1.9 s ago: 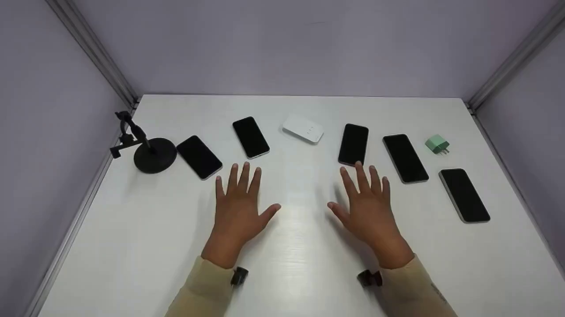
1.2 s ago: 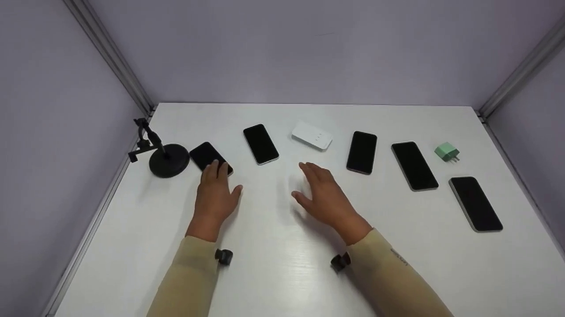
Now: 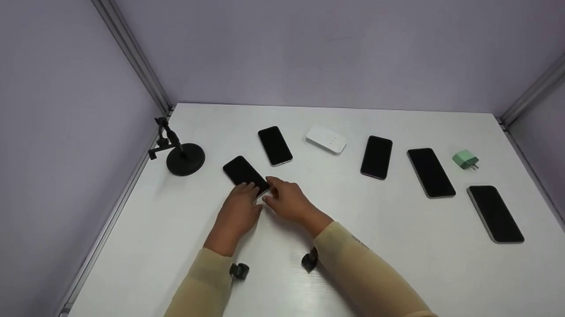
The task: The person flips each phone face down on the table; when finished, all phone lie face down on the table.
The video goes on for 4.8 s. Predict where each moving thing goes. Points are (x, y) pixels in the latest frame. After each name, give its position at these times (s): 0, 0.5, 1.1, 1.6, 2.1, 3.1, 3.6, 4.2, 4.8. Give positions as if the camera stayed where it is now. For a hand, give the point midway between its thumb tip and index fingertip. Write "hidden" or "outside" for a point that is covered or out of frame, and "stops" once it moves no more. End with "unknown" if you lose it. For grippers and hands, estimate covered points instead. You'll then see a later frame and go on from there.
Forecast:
white smartphone: (245, 175) (249, 182) (254, 184) (257, 185) (258, 192) (245, 198) (238, 211) (239, 214) (232, 223)
left hand: (260, 195) (258, 199) (259, 201) (259, 199) (255, 168) (247, 176) (236, 185) (229, 198) (227, 206)
right hand: (267, 185) (270, 187) (271, 189) (269, 199) (266, 205) (248, 217) (243, 226) (249, 230) (242, 239)

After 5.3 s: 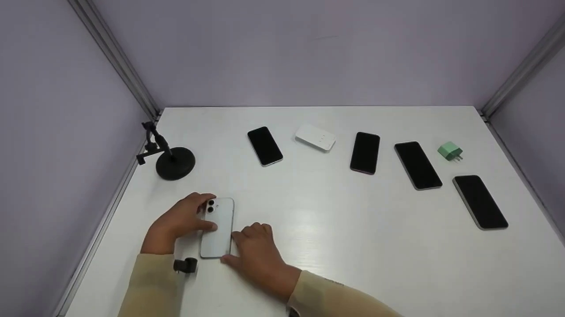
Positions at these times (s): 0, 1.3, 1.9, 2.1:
right hand: (230, 245) (265, 177) (271, 157) (270, 157)

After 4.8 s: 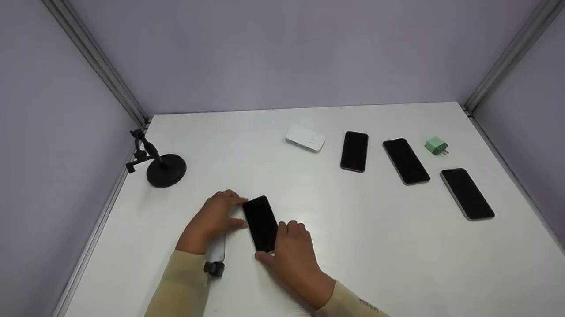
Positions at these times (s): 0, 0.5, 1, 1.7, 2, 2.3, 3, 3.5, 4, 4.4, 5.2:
left hand: (248, 209) (248, 210) (248, 203) (253, 193) (249, 194) (245, 196) (242, 209) (242, 212) stops

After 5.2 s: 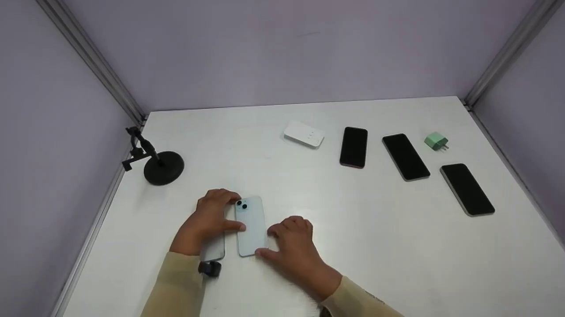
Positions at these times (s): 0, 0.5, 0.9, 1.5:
pink smartphone: (354, 147) (354, 147) (354, 146) (346, 161)
right hand: (268, 235) (348, 163) (354, 157) (350, 172)

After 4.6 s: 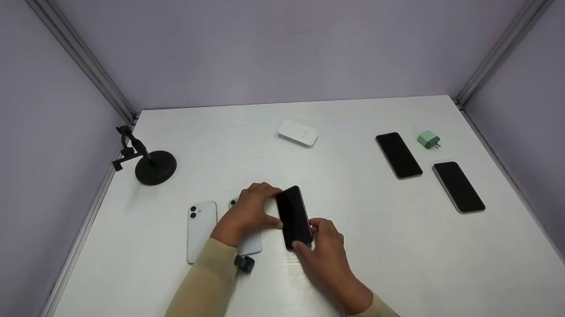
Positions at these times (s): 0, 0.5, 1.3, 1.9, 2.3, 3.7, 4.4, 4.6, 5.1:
pink smartphone: (294, 217) (291, 216) (291, 214) (285, 217) stops
left hand: (284, 206) (284, 203) (288, 190) (281, 193) (276, 195) (272, 206) stops
right hand: (303, 231) (298, 232) (295, 234) (291, 239) (295, 241) (294, 235) stops

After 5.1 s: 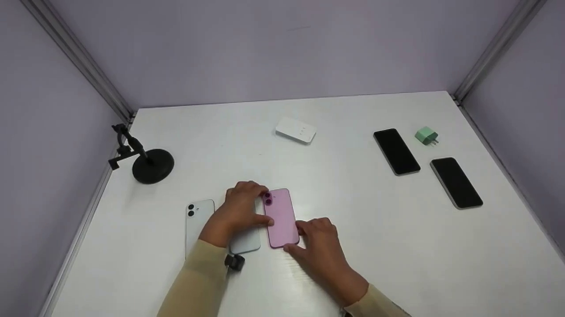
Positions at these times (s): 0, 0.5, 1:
right hand: (291, 232) (385, 172) (397, 162)

